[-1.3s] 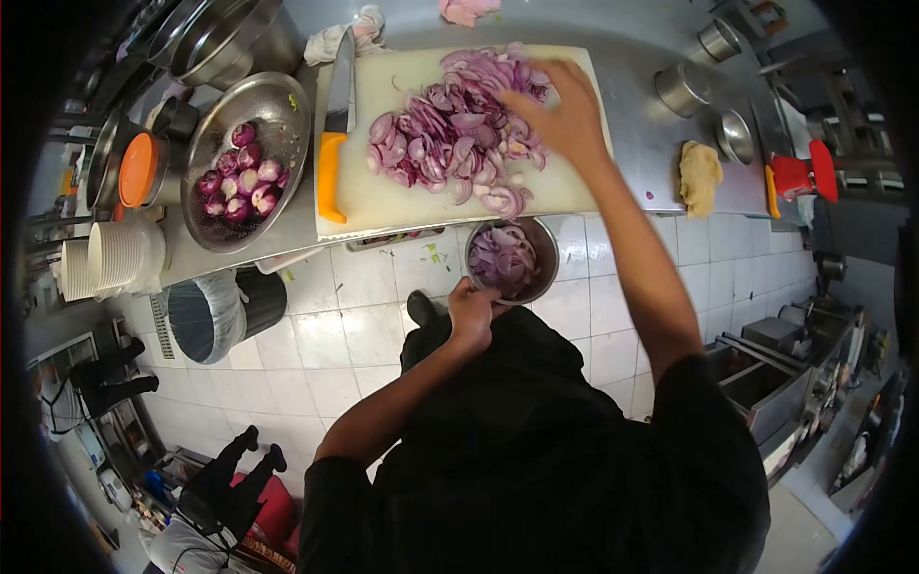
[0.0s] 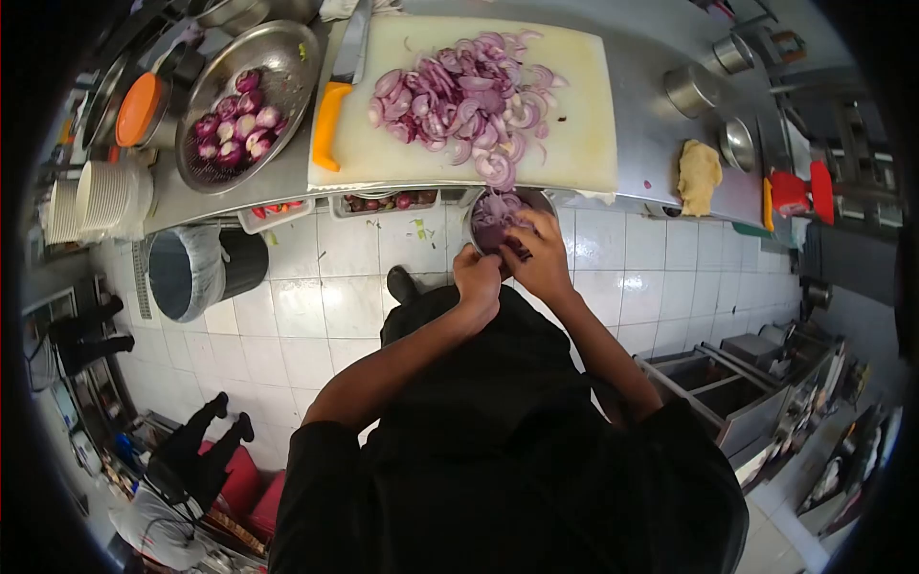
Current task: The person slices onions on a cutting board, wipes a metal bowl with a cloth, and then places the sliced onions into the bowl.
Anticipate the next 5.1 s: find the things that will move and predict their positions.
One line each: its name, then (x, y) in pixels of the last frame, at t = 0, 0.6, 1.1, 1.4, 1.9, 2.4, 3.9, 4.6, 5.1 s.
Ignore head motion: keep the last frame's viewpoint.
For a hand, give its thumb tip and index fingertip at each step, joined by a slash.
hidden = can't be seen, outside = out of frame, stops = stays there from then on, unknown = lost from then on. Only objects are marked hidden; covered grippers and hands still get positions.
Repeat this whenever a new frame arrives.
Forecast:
small metal bowl: (510, 230) (506, 230) (511, 226) (515, 226) (512, 227) (486, 229) (475, 230) (466, 223) (456, 226)
pile of sliced red onions: (464, 103) (456, 105) (469, 104) (460, 108) (457, 110) (437, 100) (432, 107) (436, 123) (410, 115)
left hand: (498, 255)/(494, 248) (493, 265)/(488, 255) (496, 255)/(491, 249) (500, 252)/(495, 246) (499, 254)/(493, 244) (473, 259)/(467, 252) (459, 262)/(456, 254) (449, 251)/(446, 243) (446, 251)/(444, 242)
right hand: (512, 244)/(513, 229) (442, 62)/(458, 26) (535, 72)/(530, 47) (516, 84)/(517, 66) (531, 165)/(528, 144) (478, 134)/(487, 101) (437, 43)/(462, 23) (480, 132)/(472, 104) (453, 215)/(447, 197)

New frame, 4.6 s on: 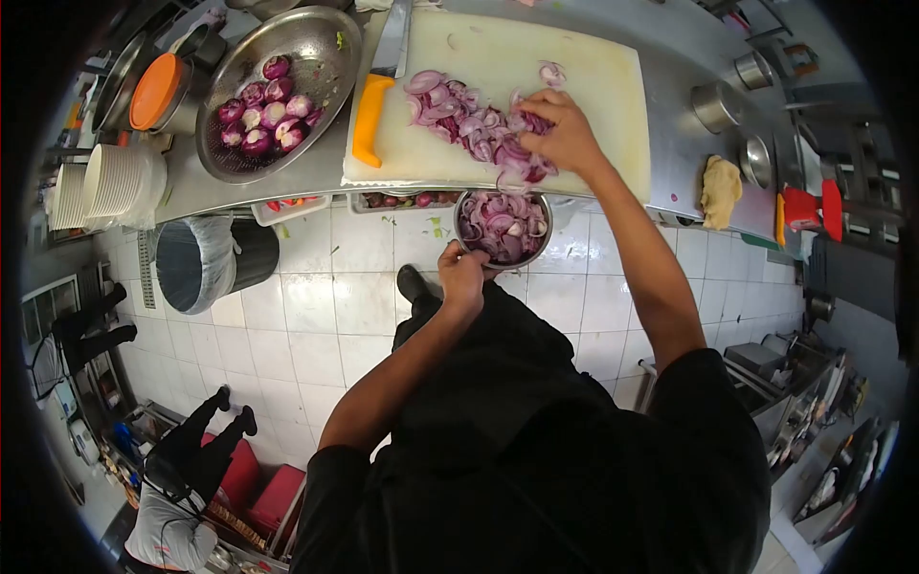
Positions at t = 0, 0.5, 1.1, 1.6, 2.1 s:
small metal bowl: (503, 227) (493, 230) (489, 230) (473, 232) (472, 227)
pile of sliced red onions: (481, 125) (456, 115) (456, 115) (433, 99) (475, 145)
left hand: (484, 254)/(482, 246) (482, 254)/(481, 245) (476, 256)/(468, 255) (455, 261)/(446, 258) (453, 255)/(447, 252)
right hand: (524, 138)/(517, 109) (498, 220)/(494, 202) (491, 216)/(489, 202) (415, 113)/(421, 89) (459, 125)/(452, 110)

